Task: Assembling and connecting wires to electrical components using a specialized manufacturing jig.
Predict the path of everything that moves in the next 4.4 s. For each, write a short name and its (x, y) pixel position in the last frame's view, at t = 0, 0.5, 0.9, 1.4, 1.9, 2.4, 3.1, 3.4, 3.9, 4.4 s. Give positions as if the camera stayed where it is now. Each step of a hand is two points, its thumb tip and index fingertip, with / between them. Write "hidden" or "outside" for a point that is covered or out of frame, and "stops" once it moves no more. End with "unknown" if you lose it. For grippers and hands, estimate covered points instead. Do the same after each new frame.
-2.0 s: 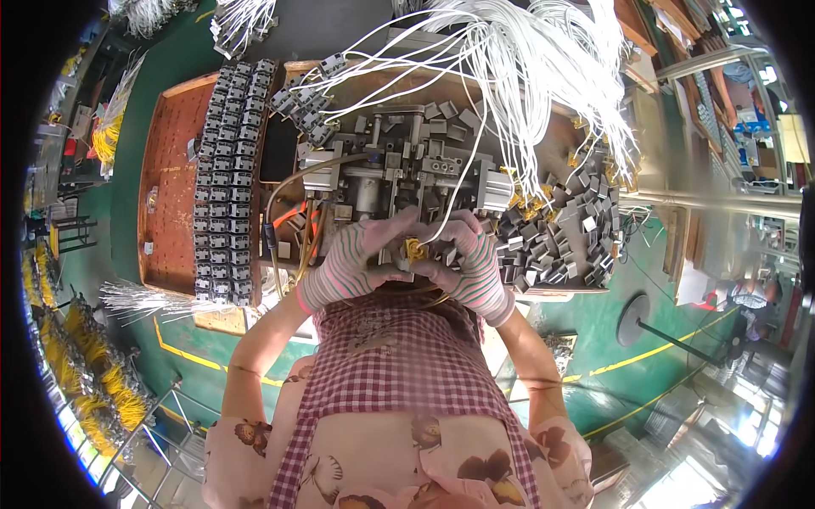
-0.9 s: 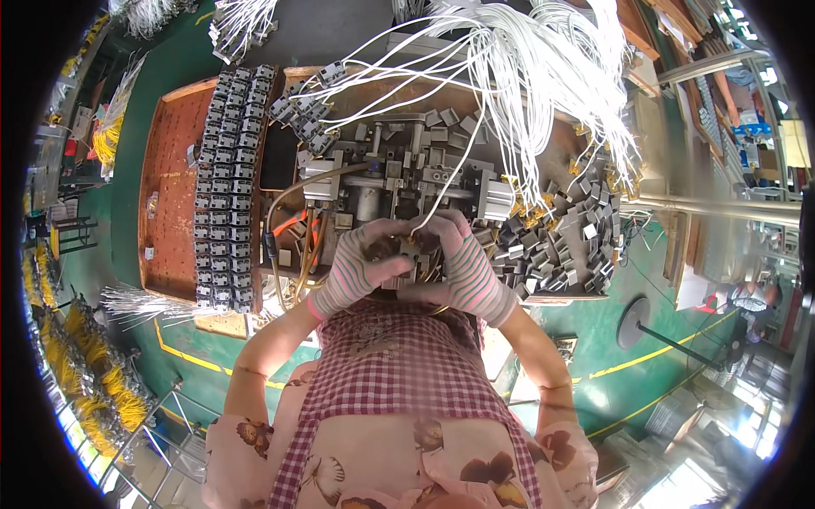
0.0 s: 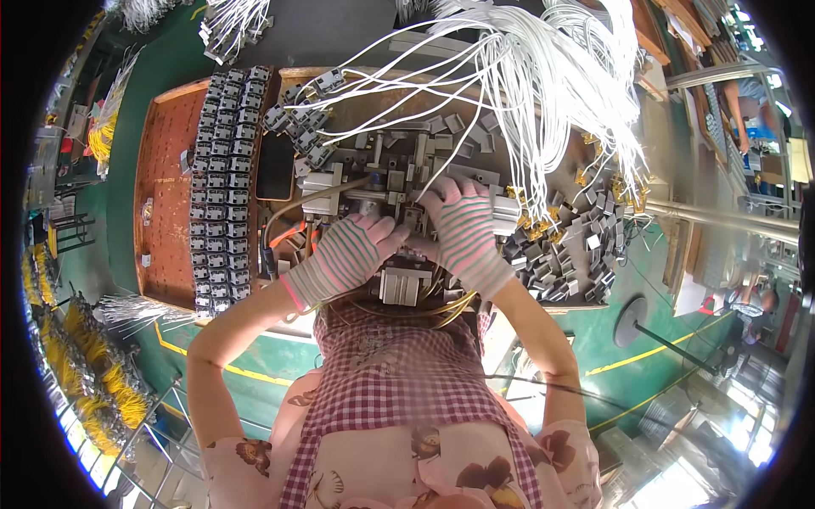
white wire with brass terminal: (460, 143) (461, 136) (465, 144) (396, 69) hidden hidden hidden hidden hidden hidden
grey switch block: (410, 219) (408, 216) (418, 226) (305, 93) hidden hidden hidden hidden hidden hidden
white wire with brass terminal: hidden hidden hidden (517, 211) (512, 196) (520, 196) (505, 185) (492, 185) (471, 194) (460, 184)
grey switch block: (185, 160) (185, 160) (185, 160) (185, 160) (185, 160) (183, 167) (176, 201) (168, 242) (408, 305) (401, 299)
left hand: (387, 246)/(405, 224) (383, 236)/(402, 216) (407, 229)/(419, 203) (305, 104)/(307, 94) (191, 136)/(188, 121) (199, 163)/(180, 163) (184, 198)/(187, 184) (212, 224)/(207, 200) (408, 329)/(417, 257) (413, 321)/(417, 263)
right hand: (410, 241)/(417, 194) (419, 232)/(424, 196) (530, 230)/(544, 220) (508, 315)/(518, 288) (482, 341)/(473, 320) (498, 311)/(499, 296) (457, 309)/(473, 280) (437, 297)/(449, 277) (429, 308)/(443, 277) (415, 312)/(422, 273)

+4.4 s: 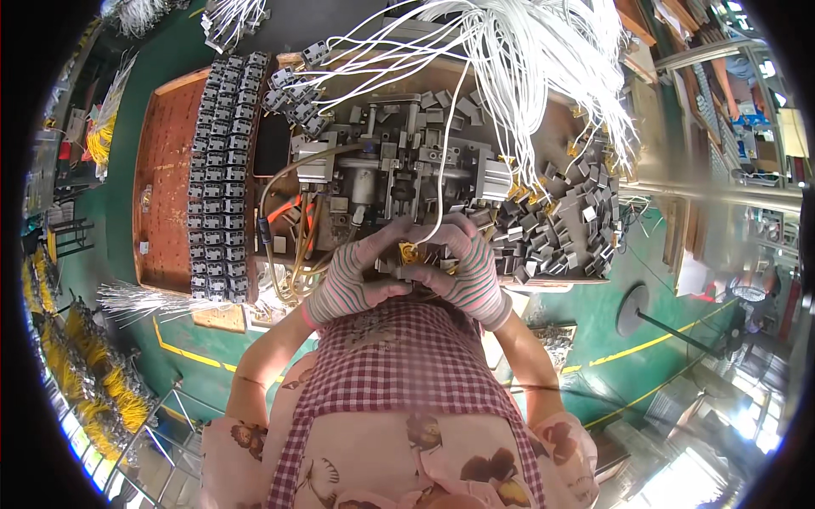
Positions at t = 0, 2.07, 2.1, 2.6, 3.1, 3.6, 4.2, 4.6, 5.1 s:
white wire with brass terminal: (446, 143) (441, 85) (442, 85) (443, 83) (436, 92) (376, 49) hidden hidden hidden
grey switch block: (392, 258) (406, 182) (406, 182) (405, 180) (407, 194) (284, 64) hidden hidden hidden
white wire with brass terminal: hidden hidden hidden hidden hidden (526, 166) (527, 194) (494, 147) (520, 149)
left hand: (408, 290)/(408, 228) (378, 207)/(399, 186) (378, 208)/(399, 187) (383, 210)/(398, 190) (402, 191)/(412, 162) (291, 71)/(285, 58) (336, 168)/(340, 141) (185, 128)/(183, 124) (210, 70)/(209, 78)
right hand: (409, 279)/(413, 235) (413, 148)/(417, 156) (411, 146)/(416, 155) (404, 146)/(410, 151) (533, 195)/(531, 191) (531, 218)/(538, 209) (529, 279)/(529, 261) (464, 237)/(459, 223) (471, 267)/(474, 249)

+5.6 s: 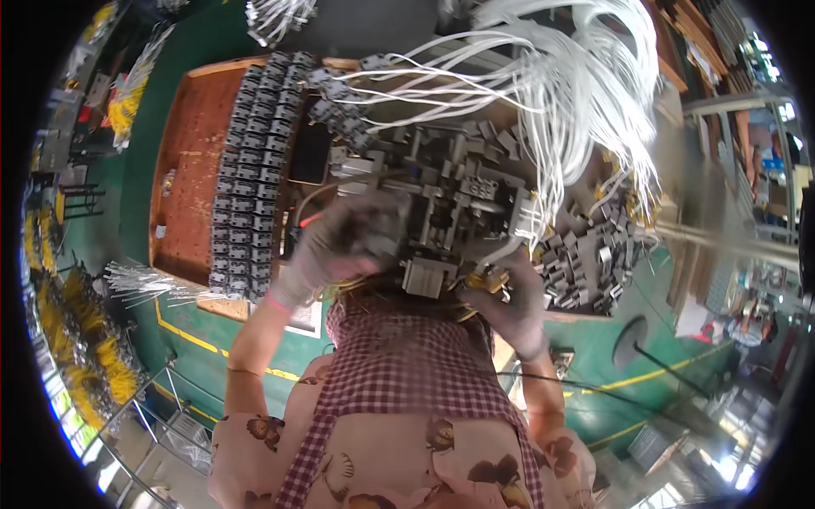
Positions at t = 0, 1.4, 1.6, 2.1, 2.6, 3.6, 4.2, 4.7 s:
white wire with brass terminal: (541, 210) (502, 170) (510, 155) (495, 147) (496, 143) hidden hidden hidden
grey switch block: (377, 238) (441, 264) (451, 229) (438, 217) (440, 222) hidden hidden hidden
white wire with brass terminal: hidden hidden hidden hidden hidden hidden (577, 240) (515, 202)
grey switch block: hidden hidden hidden hidden hidden hidden (208, 290) (437, 290)
left hand: (365, 257)/(380, 186) (438, 271)/(440, 238) (452, 243)/(443, 206) (414, 234)/(433, 216) (419, 229)/(431, 209) (196, 268)/(182, 255) (222, 293)/(206, 266) (451, 318)/(462, 242)
right hand: (465, 299)/(479, 268) (434, 293)/(449, 234) (442, 260)/(458, 205) (459, 248)/(471, 212) (528, 259)/(537, 252) (554, 292)/(552, 278) (509, 313)/(523, 291) (450, 296)/(468, 268)

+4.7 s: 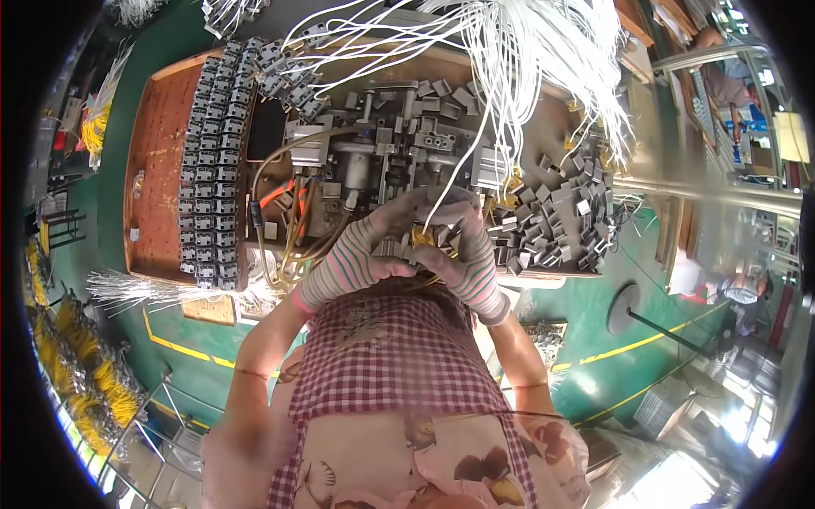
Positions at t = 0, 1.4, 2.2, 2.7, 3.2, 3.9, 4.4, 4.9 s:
white wire with brass terminal: (471, 146) (458, 100) hidden hidden hidden hidden hidden hidden
grey switch block: (397, 247) (398, 177) hidden hidden hidden hidden hidden hidden
white wire with brass terminal: hidden (508, 162) (512, 159) (540, 167) (480, 141) (440, 119) (425, 89) (422, 92)
grey switch block: hidden hidden hidden (186, 284) (388, 237) (404, 236) (401, 179) (396, 180)
left hand: (416, 276)/(420, 194) (377, 200)/(399, 170) (189, 188)/(171, 167) (186, 274)/(171, 267) (388, 254)/(381, 193) (401, 250)/(397, 208) (384, 205)/(390, 171) (374, 198)/(393, 174)
right hand: (412, 252)/(428, 219) (508, 219)/(517, 204) (511, 304)/(488, 267) (536, 264)/(527, 261) (419, 248)/(434, 216) (396, 278)/(405, 210) (400, 206)/(408, 150) (460, 200)/(475, 176)

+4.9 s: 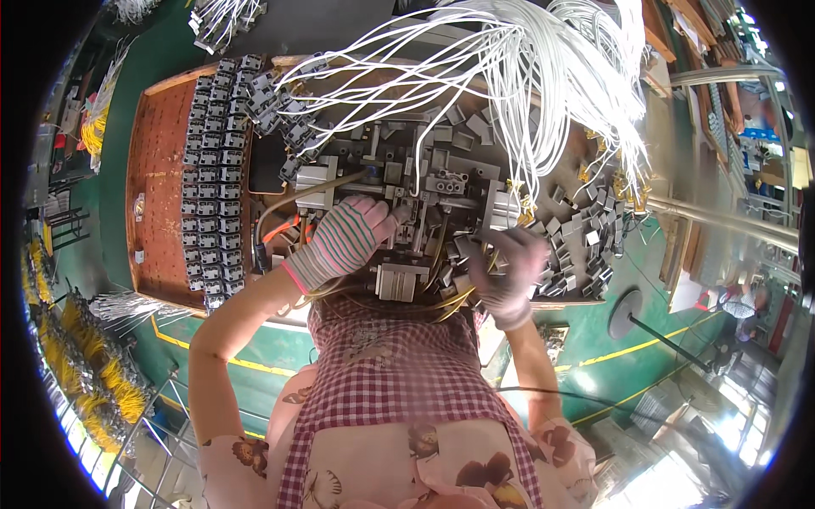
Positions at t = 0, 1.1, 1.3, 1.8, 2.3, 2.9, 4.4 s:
white wire with brass terminal: hidden (502, 214) (523, 215) (513, 196) (478, 191) (473, 179) (439, 121)
grey switch block: hidden hidden hidden (206, 292) (362, 285) (402, 290) (409, 220)
left hand: (380, 232)/(400, 207) (231, 141)/(225, 115) (176, 230)/(164, 211) (207, 283)/(193, 276) (363, 311)/(350, 232) (418, 322)/(415, 236) (388, 234)/(405, 208)
right hand: (468, 241)/(485, 223) (490, 299)/(489, 286) (504, 296)/(500, 293) (468, 305)/(476, 287) (419, 311)/(432, 279) (421, 308)/(434, 281) (432, 185)/(430, 182)

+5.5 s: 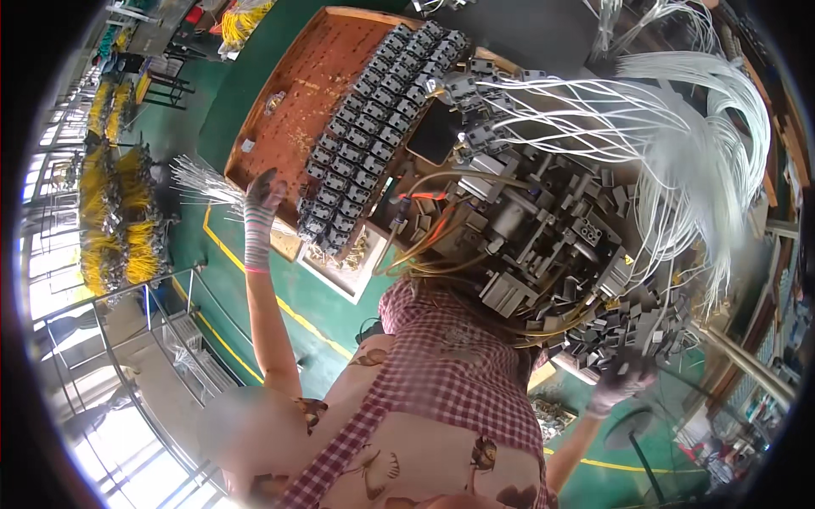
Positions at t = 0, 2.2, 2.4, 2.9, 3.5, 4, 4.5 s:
white wire with brass terminal: (669, 286) (635, 294) (636, 287) (639, 287) (633, 229) (627, 214) (625, 208)
grey switch block: hidden (515, 299) (512, 295) (515, 290) (545, 250) (535, 238) (535, 239)
left hand: (283, 183)/(274, 169) (507, 320)/(550, 267) (505, 309)/(545, 269) (507, 319)/(537, 277) (530, 258)/(543, 221) (505, 243)/(529, 236) (513, 244)/(536, 237)
right hand: (624, 352)/(631, 351) (515, 323)/(551, 290) (509, 316)/(547, 287) (518, 308)/(552, 284) (528, 268)/(565, 226) (549, 246)/(564, 221) (577, 250)/(579, 244)

